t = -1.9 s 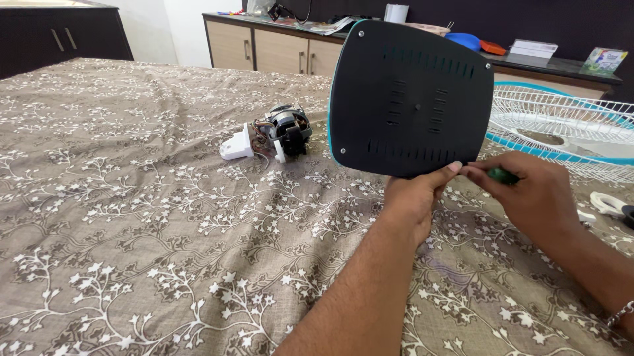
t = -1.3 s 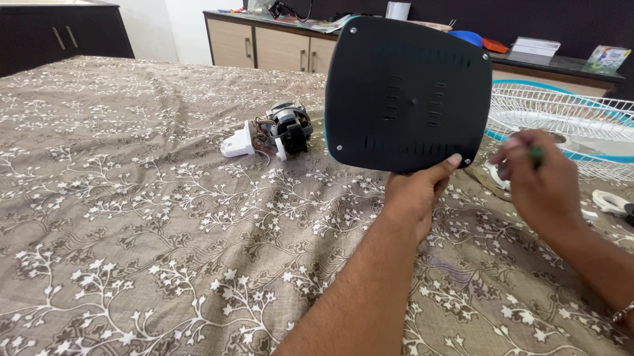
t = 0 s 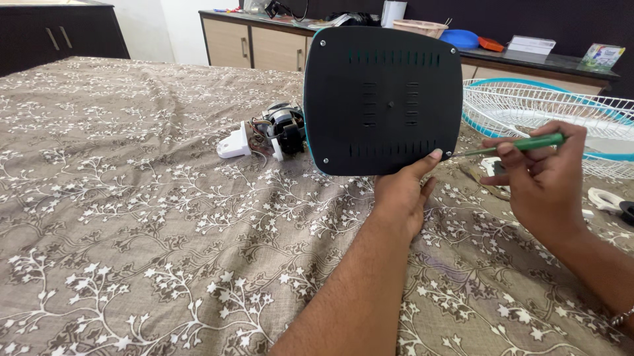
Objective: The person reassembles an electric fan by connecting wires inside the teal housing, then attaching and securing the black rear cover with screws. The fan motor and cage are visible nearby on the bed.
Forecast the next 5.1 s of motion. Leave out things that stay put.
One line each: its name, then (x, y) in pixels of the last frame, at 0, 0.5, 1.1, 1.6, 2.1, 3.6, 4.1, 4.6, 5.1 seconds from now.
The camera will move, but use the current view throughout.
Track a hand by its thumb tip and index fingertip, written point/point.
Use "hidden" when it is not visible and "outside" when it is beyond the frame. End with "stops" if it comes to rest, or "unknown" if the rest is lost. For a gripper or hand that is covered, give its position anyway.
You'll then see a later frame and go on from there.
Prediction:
teal fan base with black cover: (384, 101) (398, 95) (398, 96) (397, 96) (395, 97) (392, 98) (396, 94) stops
green screwdriver: (517, 146) (520, 154) (518, 159) (506, 157) (500, 156) (493, 162) (499, 165) (498, 170) (496, 158)
left hand: (440, 157)/(405, 151) (447, 161)/(420, 147) (447, 161)/(421, 150) (443, 160)/(418, 147) (438, 152)/(412, 145) (433, 148)/(407, 141) stops
right hand: (507, 144)/(534, 132) (505, 154)/(539, 143) (501, 161)/(535, 147) (509, 165)/(523, 136) (509, 165)/(516, 135) (496, 173)/(509, 132) (497, 175)/(508, 142) (494, 174)/(498, 150) (498, 168)/(510, 134)

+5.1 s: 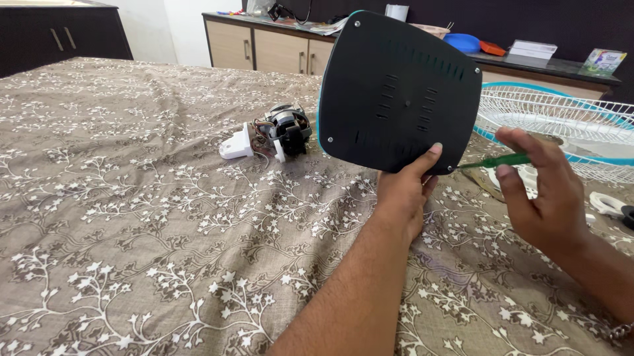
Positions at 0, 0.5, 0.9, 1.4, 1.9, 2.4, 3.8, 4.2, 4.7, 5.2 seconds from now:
teal fan base with black cover: (400, 97) (393, 97) (396, 99) (395, 97) (394, 96) (398, 96) (399, 95) (444, 103) (435, 115) (436, 133)
green screwdriver: (498, 161) (495, 162) (485, 163) (494, 163) (494, 166) (489, 165) (519, 158) (571, 137) (545, 146) (513, 162)
left hand: (439, 151)/(410, 143) (434, 149)/(404, 143) (435, 150)/(408, 142) (433, 147)/(406, 138) (432, 147)/(406, 137) (434, 151)/(406, 139) (434, 154)/(400, 146) (424, 136)/(388, 122) (368, 107)/(339, 112) (409, 128)/(371, 112)
right hand: (500, 171)/(512, 138) (492, 175)/(504, 152) (489, 171)/(497, 156) (497, 172)/(502, 143) (476, 175)/(501, 155) (477, 176)/(492, 149) (511, 150)/(524, 156) (553, 129)/(545, 140) (527, 141)/(528, 153) (491, 157)/(490, 165)

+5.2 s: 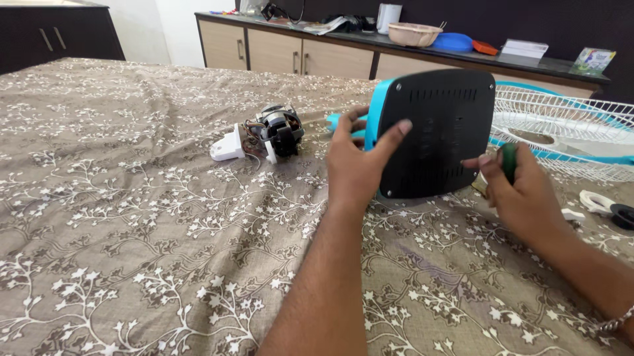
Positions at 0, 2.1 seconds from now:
teal fan base with black cover: (432, 133) (135, 146)
green screwdriver: (508, 162) (489, 181)
left hand: (404, 129)/(367, 113) (108, 88)/(68, 68)
right hand: (487, 158)/(486, 166) (472, 185)/(476, 200)

